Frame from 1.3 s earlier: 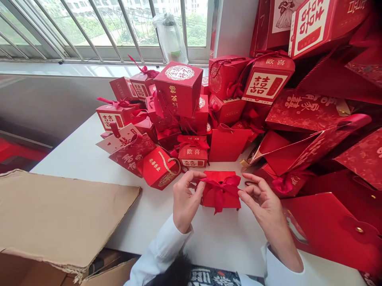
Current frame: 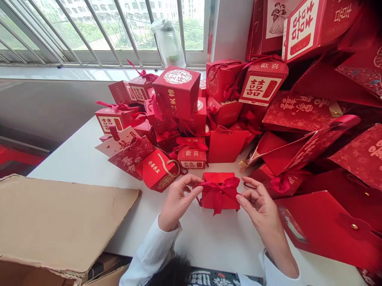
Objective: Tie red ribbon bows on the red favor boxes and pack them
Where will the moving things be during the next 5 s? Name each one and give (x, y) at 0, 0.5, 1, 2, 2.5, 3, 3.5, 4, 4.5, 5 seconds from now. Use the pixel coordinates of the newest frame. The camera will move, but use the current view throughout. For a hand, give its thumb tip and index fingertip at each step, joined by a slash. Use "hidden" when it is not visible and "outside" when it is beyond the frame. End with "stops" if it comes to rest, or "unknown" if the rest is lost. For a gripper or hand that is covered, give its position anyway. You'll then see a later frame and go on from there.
plain red favor box with ribbon bow and cord handles: (219, 193) (220, 192) (219, 192) (219, 192) (218, 196) (224, 209) (232, 201) (227, 194) (225, 192) (222, 196)
left hand: (203, 185)/(205, 185) (199, 180)/(204, 180) (193, 182)/(203, 181) (197, 172)/(202, 168) (183, 181)/(185, 174) (187, 202)/(206, 166) (234, 204)/(242, 156) (234, 212)/(196, 152) (231, 213)/(197, 155) (223, 229)/(201, 170)
right hand: (239, 194)/(242, 179) (239, 194)/(247, 178) (238, 194)/(244, 178) (242, 190)/(239, 178) (262, 193)/(256, 180) (265, 186)/(261, 152) (230, 176)/(240, 138) (234, 166)/(246, 129) (238, 169)/(245, 134) (231, 182)/(233, 155)

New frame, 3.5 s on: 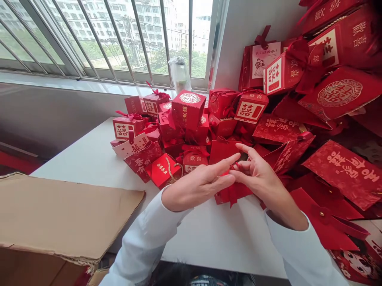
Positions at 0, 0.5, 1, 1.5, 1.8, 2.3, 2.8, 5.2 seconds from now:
plain red favor box with ribbon bow and cord handles: (232, 188) (227, 187) (225, 185) (222, 191) (223, 192) (230, 196) (225, 194) outside
left hand: (234, 180)/(238, 153) (232, 204)/(201, 155) (230, 205)/(202, 157) (223, 219)/(204, 171) (222, 187)/(222, 180) (227, 172)/(234, 174) (193, 180)/(198, 179) outside
right hand: (230, 169)/(236, 144) (233, 159)/(240, 137) (236, 162)/(240, 141) (230, 177)/(231, 158) (229, 180)/(229, 160) (233, 174)/(233, 155) (264, 194)/(261, 181) unknown

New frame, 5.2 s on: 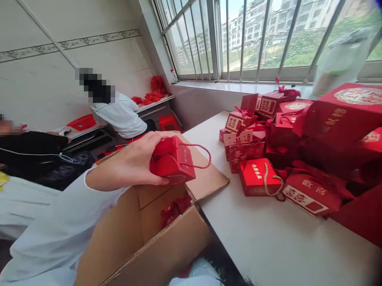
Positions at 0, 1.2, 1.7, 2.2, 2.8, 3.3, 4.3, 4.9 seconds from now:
plain red favor box with ribbon bow and cord handles: (173, 161) (153, 230) hidden hidden hidden hidden hidden hidden
red favor box with gold characters and ribbon: (313, 193) (313, 193) (313, 193) (313, 193) (313, 193) (317, 183) (321, 186) (378, 268)

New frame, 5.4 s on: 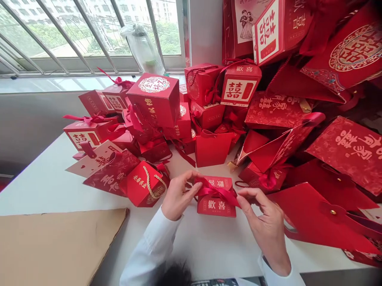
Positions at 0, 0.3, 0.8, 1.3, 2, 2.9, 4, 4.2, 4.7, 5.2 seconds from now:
red favor box with gold characters and ribbon: (217, 196) (217, 197) (217, 197) (222, 199) (216, 198) (216, 199) (217, 205) (216, 204) (215, 208) (216, 209)
left hand: (203, 183)/(204, 182) (201, 182)/(203, 182) (219, 195)/(219, 183) (218, 192)/(219, 195) (206, 188)/(206, 191) (197, 193)/(203, 187) (212, 189)/(207, 193) (206, 191)/(202, 193) (199, 192)/(197, 197) (195, 204)/(203, 201)
right hand: (236, 197)/(237, 196) (235, 195)/(235, 194) (238, 187)/(240, 180) (271, 183)/(281, 175) (229, 201)/(227, 189) (232, 214)/(229, 202) (233, 199)/(228, 201) (235, 200)/(227, 198) (235, 204)/(229, 203) (229, 210)/(229, 213)

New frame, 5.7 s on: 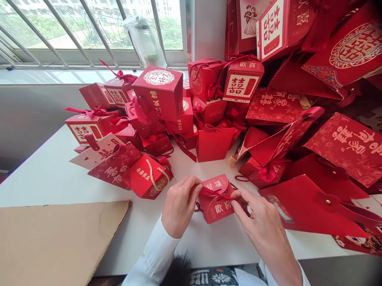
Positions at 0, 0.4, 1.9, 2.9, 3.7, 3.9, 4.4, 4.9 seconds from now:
left hand: (199, 183)/(202, 193) (199, 184)/(200, 194) (200, 191)/(200, 199) (197, 188)/(199, 197) (194, 188)/(197, 196) (189, 197)/(189, 207) (193, 192)/(191, 205) (222, 209)/(222, 194)
right hand: (237, 199)/(232, 201) (241, 203)/(233, 207) (240, 206)/(240, 208) (232, 197)/(234, 186) (234, 202)/(233, 188) (233, 202)/(228, 190) stops

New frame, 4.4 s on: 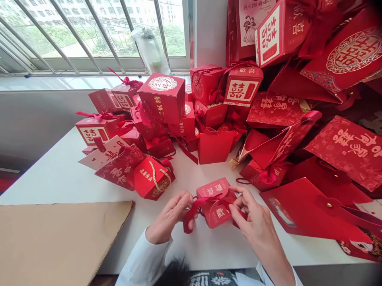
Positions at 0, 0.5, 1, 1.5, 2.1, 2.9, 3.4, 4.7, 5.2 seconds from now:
red favor box with gold characters and ribbon: (217, 203) (219, 206) (220, 204) (220, 204) (218, 202) (221, 204) (221, 204) (225, 204) (223, 212)
left hand: (194, 192)/(192, 205) (222, 209)/(222, 195) (222, 199)/(218, 177) (218, 198)/(228, 192) (206, 216)/(198, 215) (222, 195)/(230, 195) (218, 199)/(227, 195) (216, 198)/(219, 178) (216, 197)/(215, 183)
right hand: (234, 203)/(229, 192) (234, 204)/(228, 192) (235, 203)/(229, 191) (235, 203)/(229, 192) (235, 204)/(229, 192) (235, 205)/(229, 192) (234, 204)/(230, 192) (230, 233)/(225, 219) (205, 190)/(196, 161)

